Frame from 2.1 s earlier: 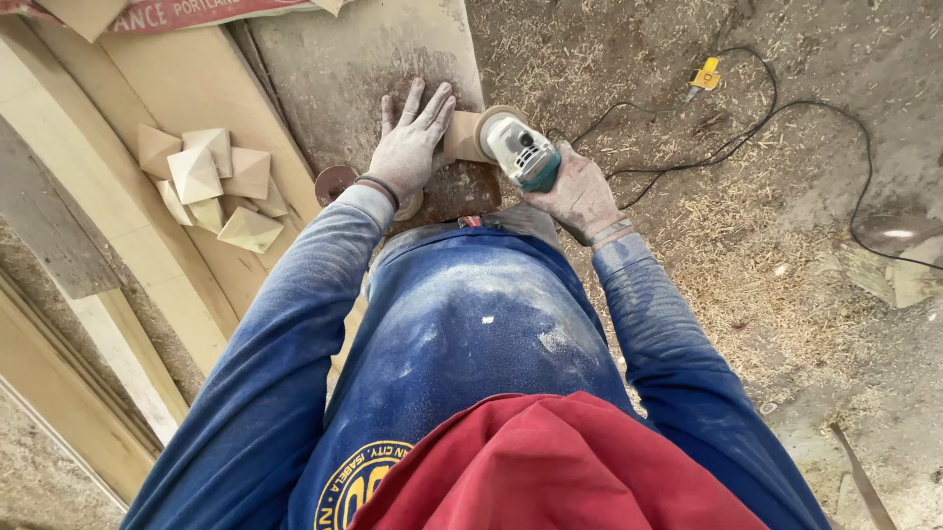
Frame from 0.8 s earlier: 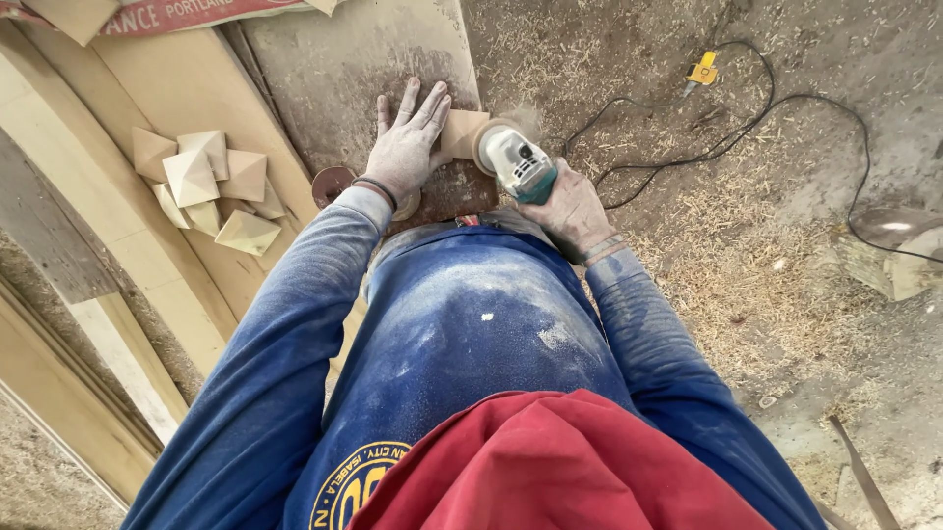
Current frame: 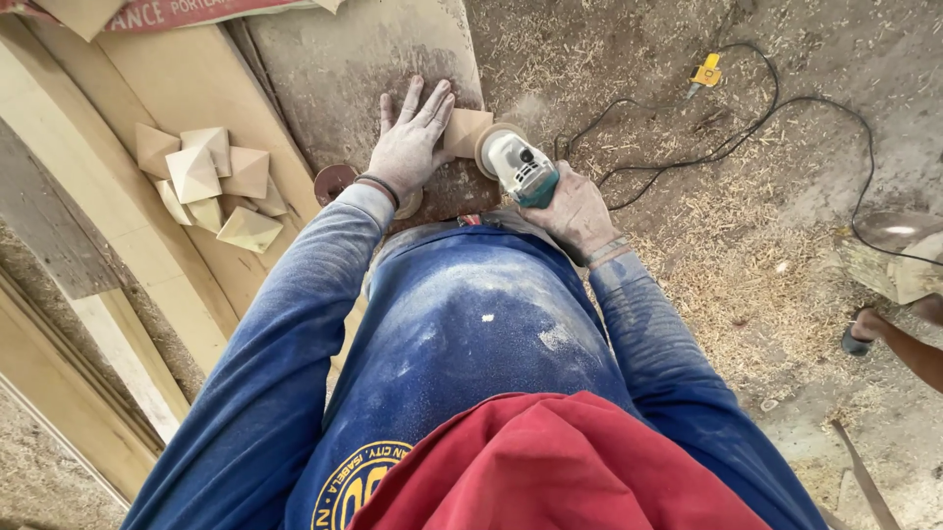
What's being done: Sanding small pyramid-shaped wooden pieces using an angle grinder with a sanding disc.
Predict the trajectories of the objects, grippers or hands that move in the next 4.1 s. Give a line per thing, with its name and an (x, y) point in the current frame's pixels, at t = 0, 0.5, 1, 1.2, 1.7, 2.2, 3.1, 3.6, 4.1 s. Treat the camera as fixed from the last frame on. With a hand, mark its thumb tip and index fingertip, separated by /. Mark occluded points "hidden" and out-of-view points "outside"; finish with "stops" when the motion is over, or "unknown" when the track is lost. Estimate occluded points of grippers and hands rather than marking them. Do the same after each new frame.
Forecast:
teal and silver angle grinder: (528, 174) (571, 180) (550, 162) (527, 156) (522, 159) (519, 153) (573, 173) (554, 171) (528, 174)
left hand: (448, 160)/(450, 95) (470, 151)/(433, 106) (456, 155)/(458, 90) (455, 154)/(458, 89) (457, 152)/(459, 90) (457, 152)/(460, 89) (463, 169)/(437, 116) (460, 164)/(472, 99) (457, 166)/(469, 101)
right hand: (516, 209)/(551, 182) (551, 210)/(585, 181) (533, 196)/(564, 164) (515, 191)/(548, 165) (513, 197)/(545, 169) (507, 189)/(543, 162) (550, 204)/(578, 171) (537, 204)/(572, 176) (517, 210)/(553, 180)

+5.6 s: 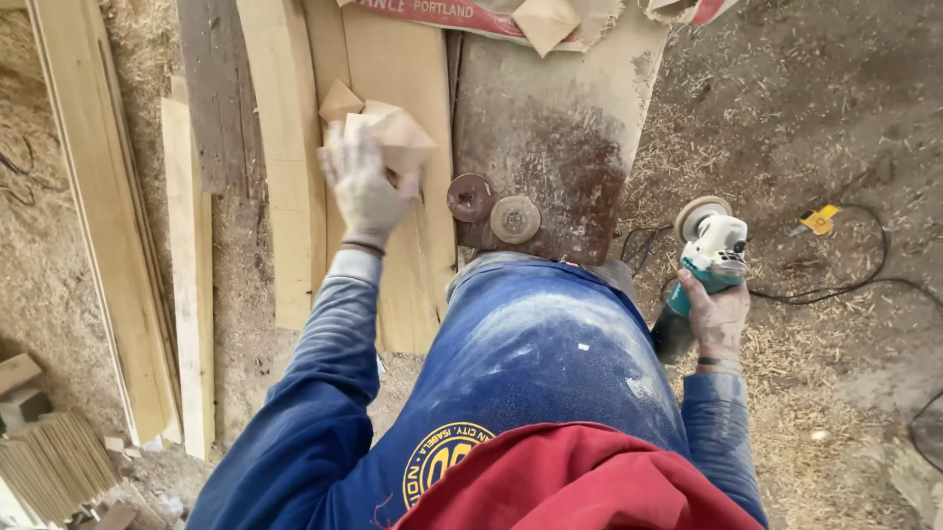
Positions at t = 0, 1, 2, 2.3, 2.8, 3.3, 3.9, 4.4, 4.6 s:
teal and silver angle grinder: (707, 265) (760, 291) (693, 250) (632, 229) (672, 206) (660, 207) (720, 222) (708, 222) (658, 214)
small wooden pyramid piece: (401, 138) (424, 107) stops
small wooden pyramid piece: hidden hidden (617, 177) (620, 172) (619, 176) (617, 175) (629, 170) (638, 161) (641, 161)
left hand: (411, 167)/(363, 123) outside (620, 193)/(630, 149) (613, 190)/(630, 147) (613, 189)/(631, 147) (615, 187)/(631, 148) (616, 185)/(621, 155) (640, 175)/(656, 137) (639, 171)/(656, 136)
right hand: (681, 273)/(704, 259) (736, 294)/(758, 287) (660, 274)/(709, 253) (610, 262)/(663, 238) (646, 240)/(701, 223) (633, 246)/(689, 224) (681, 249)/(736, 235) (671, 247)/(728, 233) (633, 247)/(683, 234)

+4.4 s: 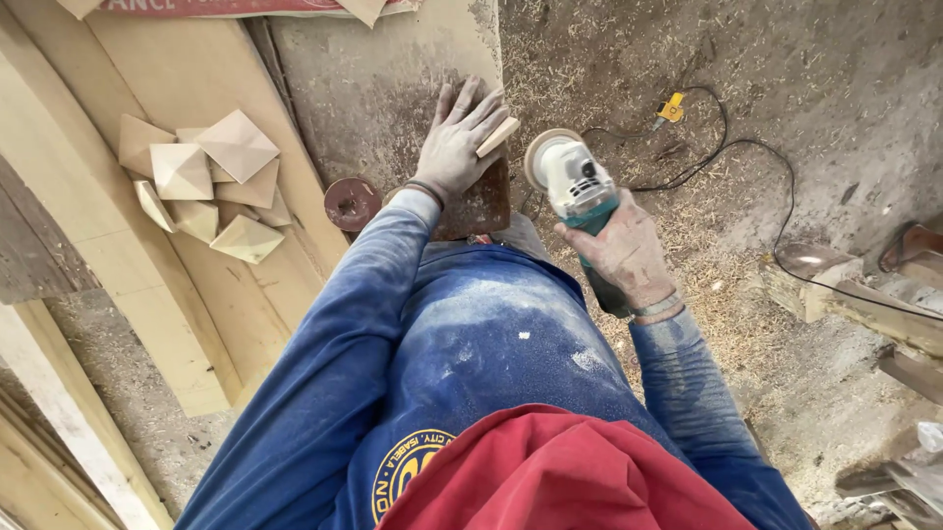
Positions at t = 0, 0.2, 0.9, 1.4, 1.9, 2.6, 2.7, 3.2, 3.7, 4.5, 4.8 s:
teal and silver angle grinder: (582, 191) (535, 195) (562, 165) (545, 174) (604, 169) (537, 199) (531, 199) (534, 182) (534, 184) (604, 175) (590, 183)
small wooden pyramid piece: (497, 137) (499, 136) (495, 136) (497, 136) (493, 140) (490, 139) (491, 139) (489, 141) (493, 140) (484, 143) (468, 149)
left hand: (503, 151)/(506, 108) (500, 146)/(505, 105) (501, 145)/(504, 106) (497, 146)/(505, 104) (490, 155)/(480, 117) (488, 154)/(502, 119) (486, 154)/(498, 114) (487, 153)/(498, 114) (487, 155)/(500, 115) (473, 164)/(471, 130) (476, 164)/(472, 125)
right hand: (558, 228)/(602, 195) (523, 238)/(563, 206) (543, 207)/(590, 180) (530, 222)/(580, 188) (575, 201)/(610, 165) (522, 244)/(566, 206) (518, 245)/(564, 210) (519, 227)/(568, 196) (520, 225)/(562, 195) (573, 208)/(599, 176) (563, 218)/(605, 193)

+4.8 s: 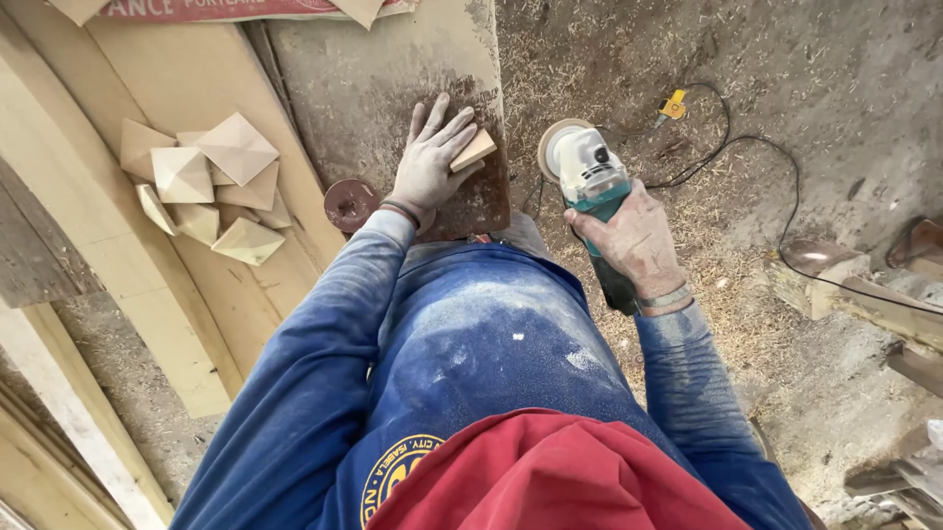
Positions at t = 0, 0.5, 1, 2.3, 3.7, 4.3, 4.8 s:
teal and silver angle grinder: (594, 181) (501, 194) (535, 163) (602, 169) (573, 199) (545, 169) (534, 185)
small wooden pyramid piece: (471, 150) (483, 130) (479, 136) (482, 133) (471, 142) (480, 140) (480, 138)
left hand: (479, 165)/(475, 126) (477, 149)/(480, 106) (480, 149)/(483, 111) (476, 149)/(472, 137) (453, 165)/(447, 111) (465, 165)/(460, 108) (464, 162)/(461, 107)
right hand: (568, 217)/(609, 191) (495, 236)/(536, 195) (522, 209)/(568, 173) (576, 196)/(611, 170) (553, 229)/(572, 203) (530, 202)/(562, 178) (521, 219)/(552, 192)

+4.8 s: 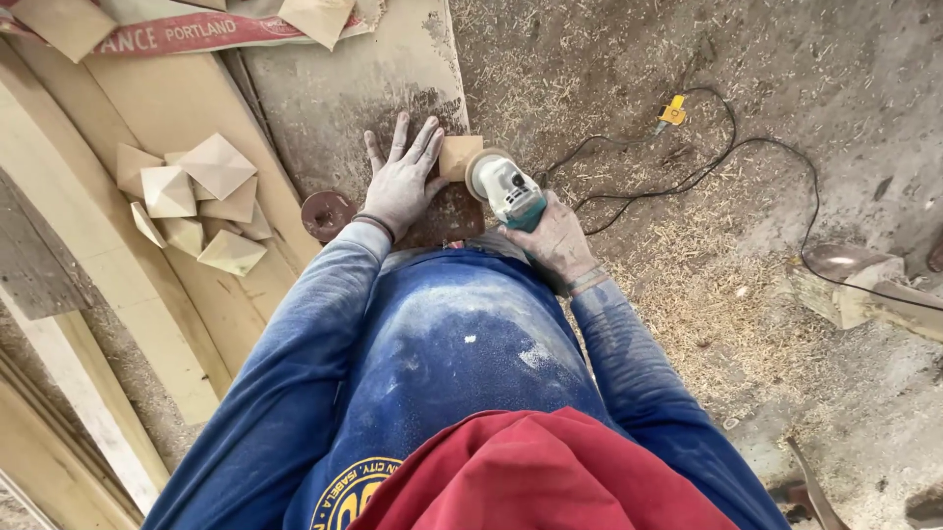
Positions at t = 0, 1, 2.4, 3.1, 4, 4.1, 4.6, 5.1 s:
teal and silver angle grinder: (514, 199) (511, 181) (513, 192) (506, 186) (547, 190) (546, 194) (526, 185) (512, 181)
left hand: (446, 181)/(439, 130) (446, 182)/(439, 130) (440, 185)/(442, 133) (438, 185)/(441, 131) (410, 169)/(429, 120) (439, 163)/(415, 129) (446, 185)/(451, 126) (445, 186)/(451, 129)
right hand: (502, 233)/(535, 204) (500, 217)/(536, 189) (506, 226)/(539, 199) (500, 221)/(533, 190) (528, 222)/(554, 198) (528, 223)/(557, 198) (511, 221)/(540, 192) (502, 215)/(536, 189)

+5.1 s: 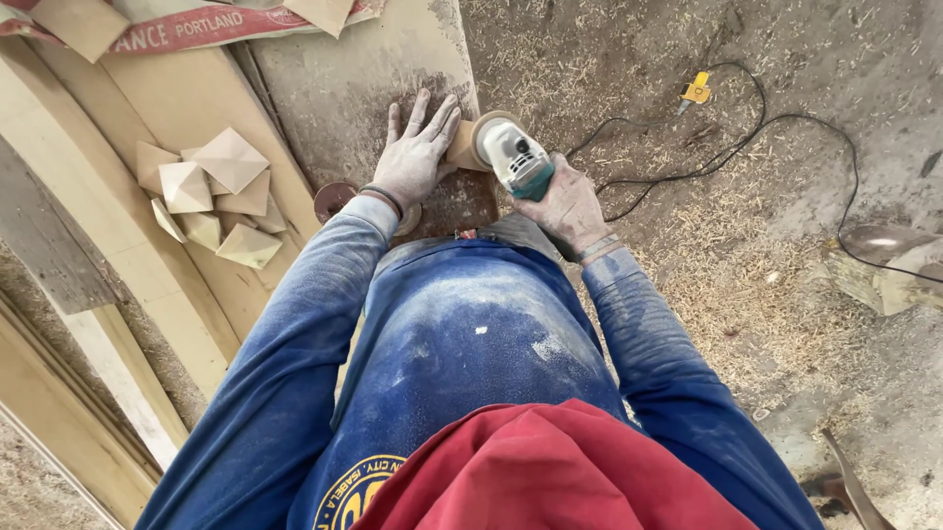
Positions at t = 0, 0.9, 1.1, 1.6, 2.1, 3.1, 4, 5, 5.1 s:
teal and silver angle grinder: (520, 163) (537, 163) (524, 169) (521, 166) (525, 165) (523, 186) (559, 181) (536, 159) (527, 165)
right hand: (509, 199)/(545, 171) (520, 201)/(551, 177) (516, 204)/(547, 174) (516, 204)/(544, 171) (514, 199)/(548, 172) (514, 219)/(547, 194) (542, 216)/(568, 182) (518, 194)/(548, 166) (515, 198)/(546, 169)

